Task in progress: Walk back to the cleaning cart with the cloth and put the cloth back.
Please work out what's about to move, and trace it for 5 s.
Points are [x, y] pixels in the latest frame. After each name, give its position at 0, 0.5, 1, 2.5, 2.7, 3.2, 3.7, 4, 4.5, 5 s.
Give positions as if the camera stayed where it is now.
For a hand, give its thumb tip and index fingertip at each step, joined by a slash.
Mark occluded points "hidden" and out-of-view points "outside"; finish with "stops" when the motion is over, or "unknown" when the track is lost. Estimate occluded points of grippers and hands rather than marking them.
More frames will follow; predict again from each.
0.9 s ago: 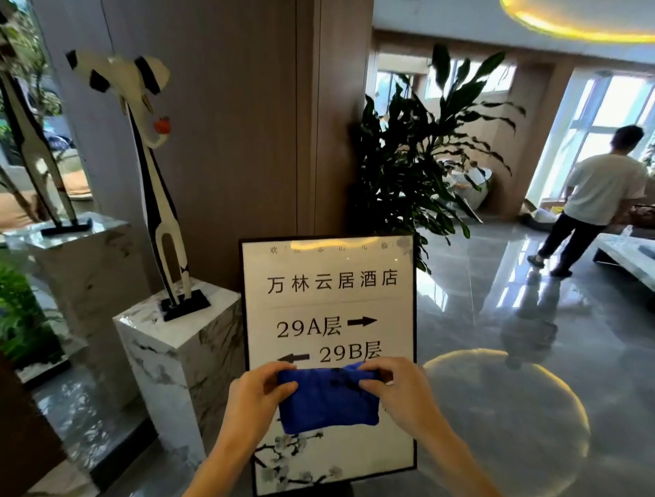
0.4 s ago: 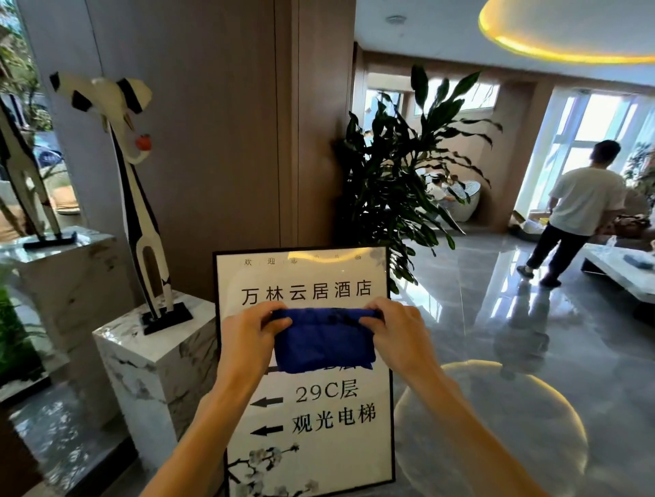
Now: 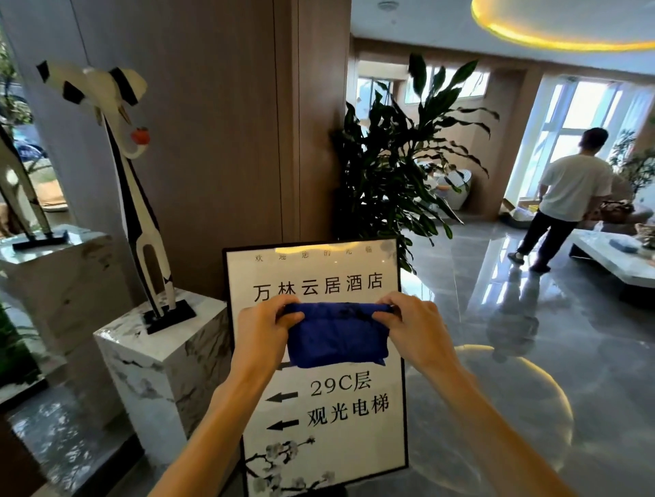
folded blue cloth: [338, 334] [304, 390] outside hidden hidden hidden hidden hidden hidden hidden
left hand: [296, 311]/[308, 306] [268, 362]/[274, 353] [348, 455]/[361, 449] unknown
right hand: [375, 310]/[372, 312] [350, 373]/[346, 376] outside unknown

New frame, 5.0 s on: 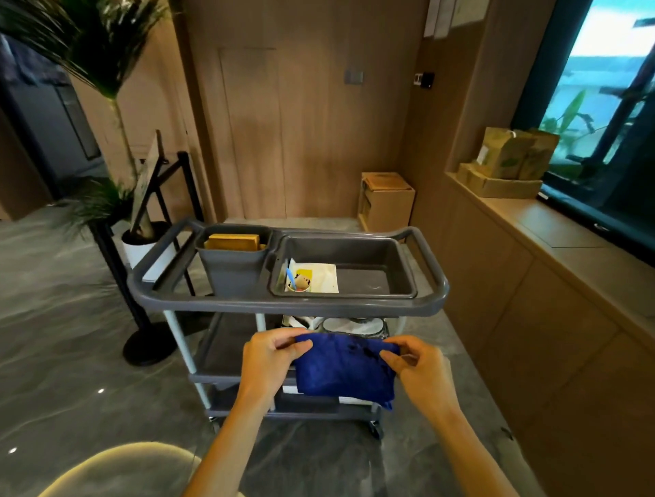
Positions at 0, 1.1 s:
folded blue cloth: [345, 367] [369, 257]
left hand: [305, 344]/[313, 332] [353, 259]/[352, 243]
right hand: [384, 354]/[381, 347] [388, 258]/[386, 244]

